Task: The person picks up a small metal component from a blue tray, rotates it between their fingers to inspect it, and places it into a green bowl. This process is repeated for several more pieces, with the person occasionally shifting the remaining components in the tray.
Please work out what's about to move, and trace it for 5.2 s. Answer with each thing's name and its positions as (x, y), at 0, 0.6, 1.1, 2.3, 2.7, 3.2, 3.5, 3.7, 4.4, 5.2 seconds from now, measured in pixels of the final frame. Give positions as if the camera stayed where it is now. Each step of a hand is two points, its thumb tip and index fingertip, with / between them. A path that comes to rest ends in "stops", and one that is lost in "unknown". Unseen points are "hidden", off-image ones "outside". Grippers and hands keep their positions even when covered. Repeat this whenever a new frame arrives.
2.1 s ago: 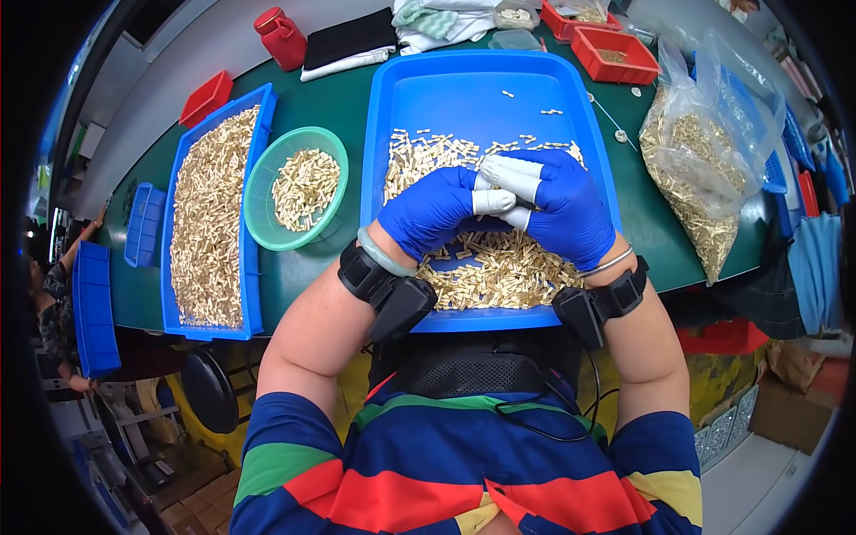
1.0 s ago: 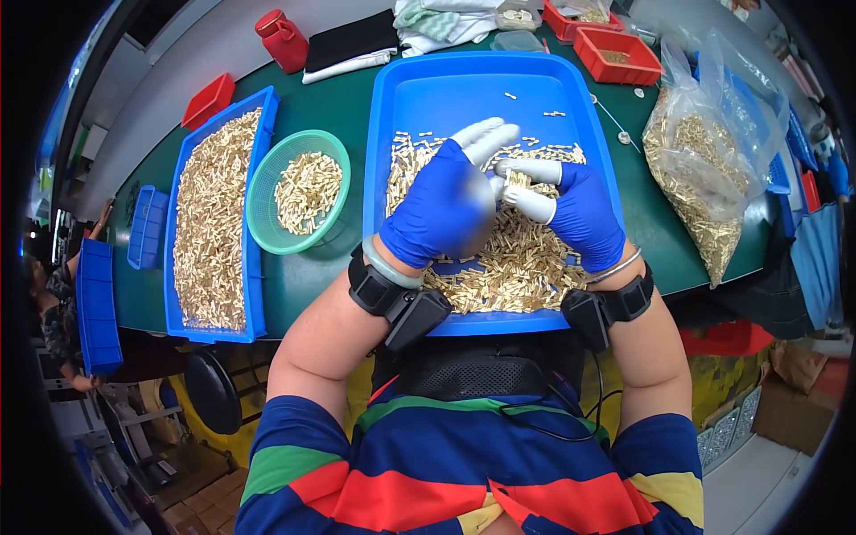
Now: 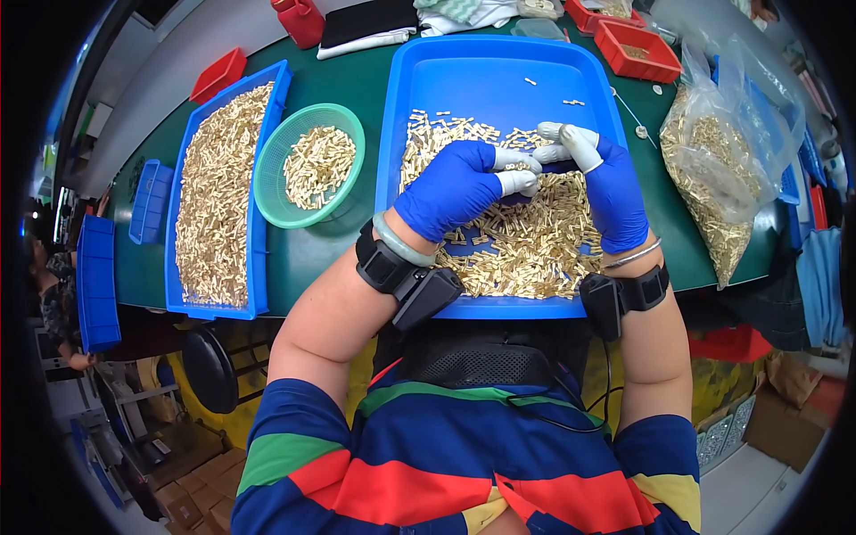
bunch of small brass components: hidden hidden hidden (520, 165) (532, 191) (527, 170) (523, 179) (528, 177) (522, 177) (524, 183)
left hand: (527, 180)/(538, 169) (467, 190)/(491, 151) (500, 191)/(500, 186) (523, 174)/(534, 192) (532, 194)/(542, 206) (521, 171)/(534, 191) (527, 186)/(539, 205) (525, 178)/(535, 195) (522, 178)/(531, 196) (534, 190)/(548, 184)
right hand: (571, 129)/(544, 129) (575, 129)/(546, 129) (572, 131)/(543, 130) (540, 177)/(517, 144) (545, 202)/(513, 175) (543, 180)/(521, 154) (540, 190)/(513, 167) (542, 185)/(515, 158) (535, 187)/(512, 153) (529, 204)/(509, 158)

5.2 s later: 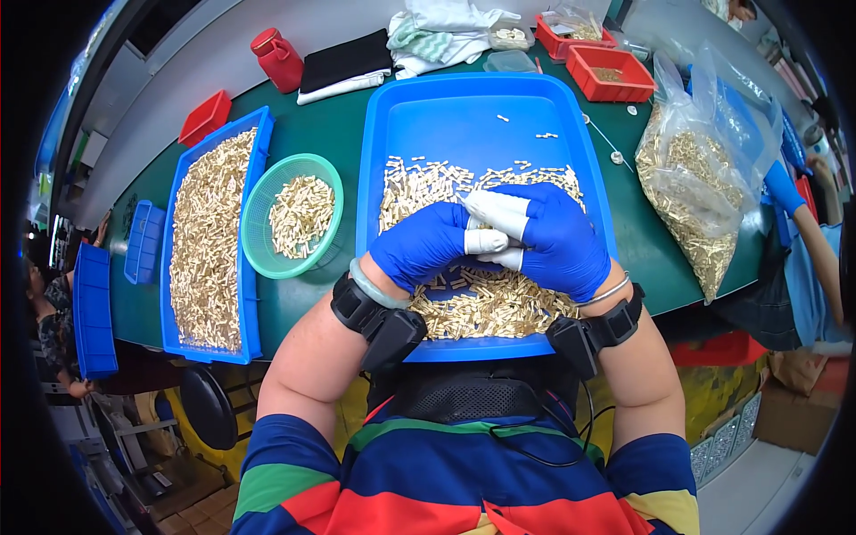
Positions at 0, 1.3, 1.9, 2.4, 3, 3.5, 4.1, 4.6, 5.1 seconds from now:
bunch of small brass components: (492, 229) (507, 204) (496, 210) (496, 214) hidden hidden hidden hidden hidden
bunch of small brass components: hidden hidden hidden hidden hidden hidden (503, 184) (485, 200) (488, 204)
left hand: (502, 236)/(517, 226) (498, 208)/(502, 175) (505, 227)/(517, 205) (501, 230)/(511, 221) (423, 236)/(427, 189) (503, 253)/(498, 236) (495, 189)/(506, 171) (483, 209)/(503, 197) (479, 214)/(496, 206)
right hand: (500, 249)/(474, 208) (506, 223)/(500, 198) (543, 171)/(517, 173) (540, 172)/(512, 173) (544, 165)/(516, 168) (539, 176)/(511, 174) (516, 195)/(502, 188) (494, 212)/(488, 194) (498, 205)/(497, 197)

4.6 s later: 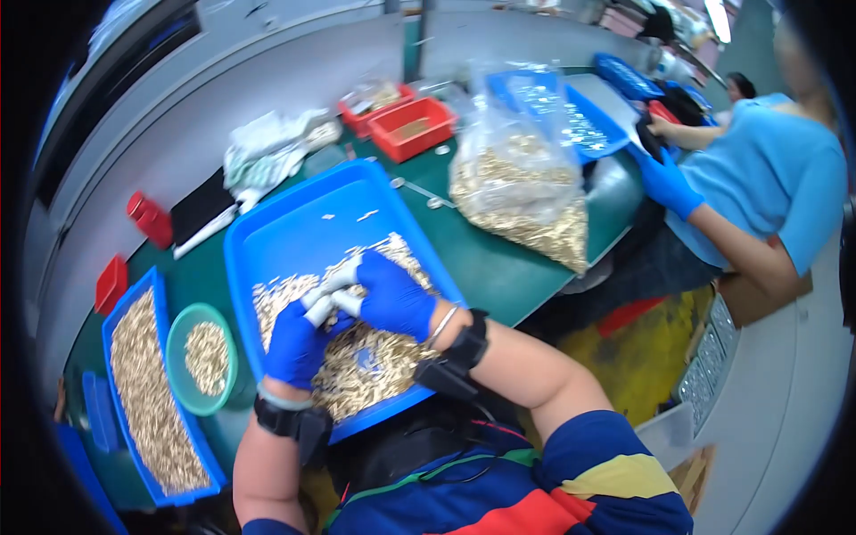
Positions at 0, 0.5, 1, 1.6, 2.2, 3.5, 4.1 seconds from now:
bunch of small brass components: (329, 294) (334, 296) (320, 302) (332, 306) (332, 305) (326, 313) (324, 305)
left hand: (328, 302)/(343, 285) (329, 307)/(343, 294) (310, 294)/(319, 276) (326, 303)/(346, 285) (324, 297)/(338, 269) (333, 319)/(341, 282) (323, 304)/(329, 270)
right hand: (339, 300)/(330, 288) (341, 294)/(338, 288) (335, 306)/(339, 294) (342, 308)/(332, 295) (347, 299)/(339, 289) (338, 310)/(320, 304) (333, 313)/(318, 300)

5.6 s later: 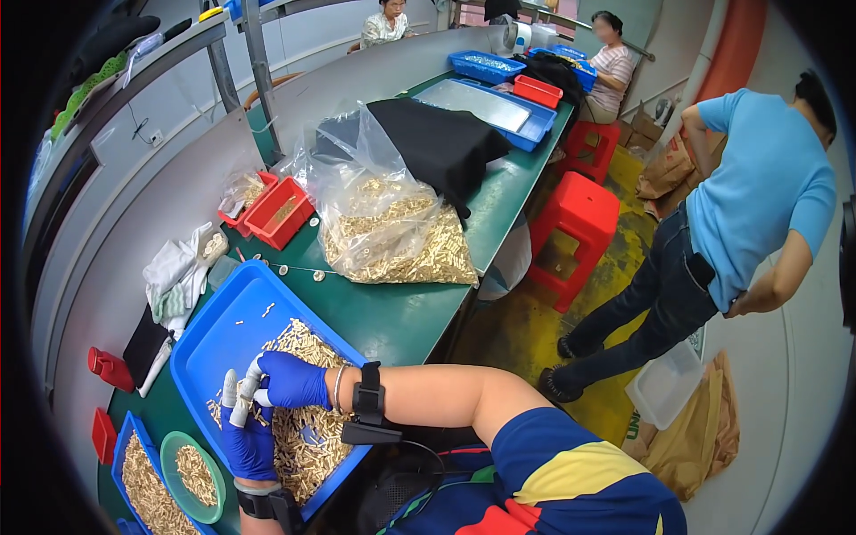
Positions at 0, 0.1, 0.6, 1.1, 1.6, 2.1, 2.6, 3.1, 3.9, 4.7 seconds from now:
bunch of small brass components: (250, 393) (251, 394) (248, 398) (252, 404) (252, 406) (253, 406) (250, 403) (255, 409) (253, 403) (263, 412)
right hand: (258, 398)/(251, 390) (260, 399)/(253, 391) (259, 393)/(254, 389) (263, 406)/(258, 404) (266, 419)/(256, 404) (267, 417)/(258, 402) (265, 413)/(258, 400) (270, 418)/(261, 407) (260, 409)/(249, 398) (266, 421)/(260, 412)

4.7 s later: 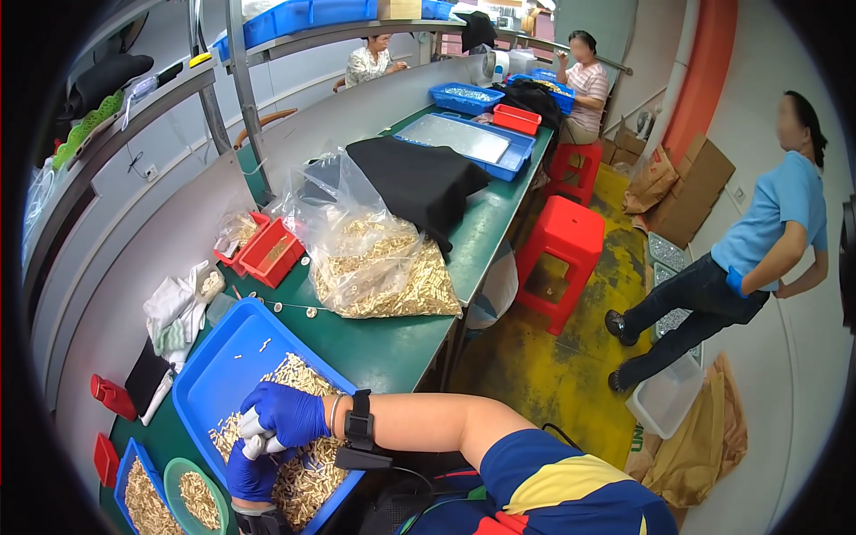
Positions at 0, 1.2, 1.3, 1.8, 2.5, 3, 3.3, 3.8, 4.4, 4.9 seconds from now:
bunch of small brass components: (263, 437) (264, 439) (267, 438) (269, 429) (262, 430) (260, 418) (263, 429) (265, 421) hidden hidden
left hand: (254, 439)/(265, 418) (256, 442)/(269, 426) (256, 441)/(271, 425) (267, 429)/(277, 413) (272, 435)/(276, 421) (254, 427)/(245, 405) (271, 435)/(265, 414) (272, 427)/(270, 411) (197, 480)/(184, 464) (291, 454)/(277, 437)
right hand: (266, 446)/(260, 437) (265, 450)/(267, 441) (265, 450)/(267, 440) (270, 436)/(244, 427) (274, 437)/(238, 423) (262, 429)/(253, 420) (262, 427)/(259, 430) (259, 388)/(255, 392) stops

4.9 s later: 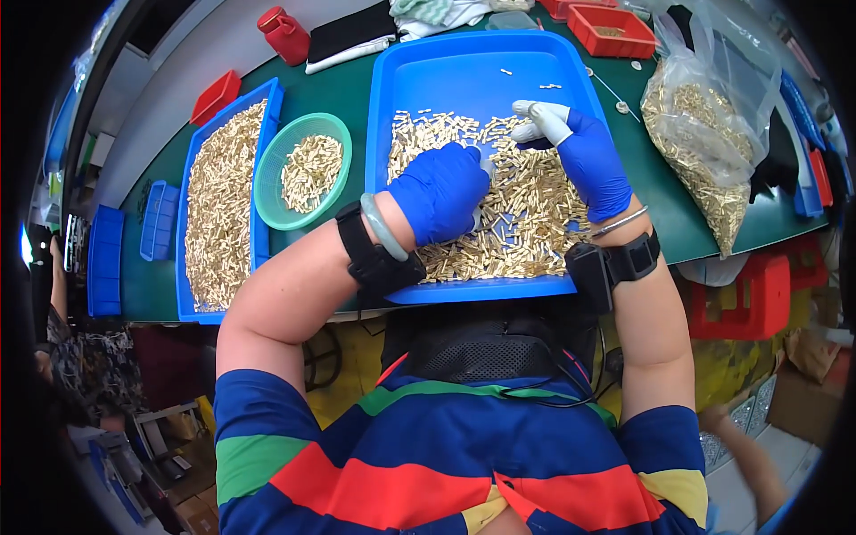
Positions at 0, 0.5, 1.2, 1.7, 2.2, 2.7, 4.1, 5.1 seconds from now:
bunch of small brass components: hidden (491, 140) (493, 129) (486, 148) (490, 147) (489, 147) (508, 173) (504, 160)
left hand: (478, 201)/(480, 173) (488, 156)/(493, 150) (491, 141)/(507, 150) (492, 148)/(509, 163) (493, 154)/(508, 166) (492, 152)/(509, 163) (496, 168)/(520, 169) (506, 171)/(523, 165)
right hand: (539, 111)/(517, 110) (527, 121)/(511, 120) (515, 147)/(504, 126) (511, 163)/(483, 136) (511, 160)/(490, 137) (511, 158)/(489, 139) (502, 186)/(481, 150) (507, 181)/(483, 135)

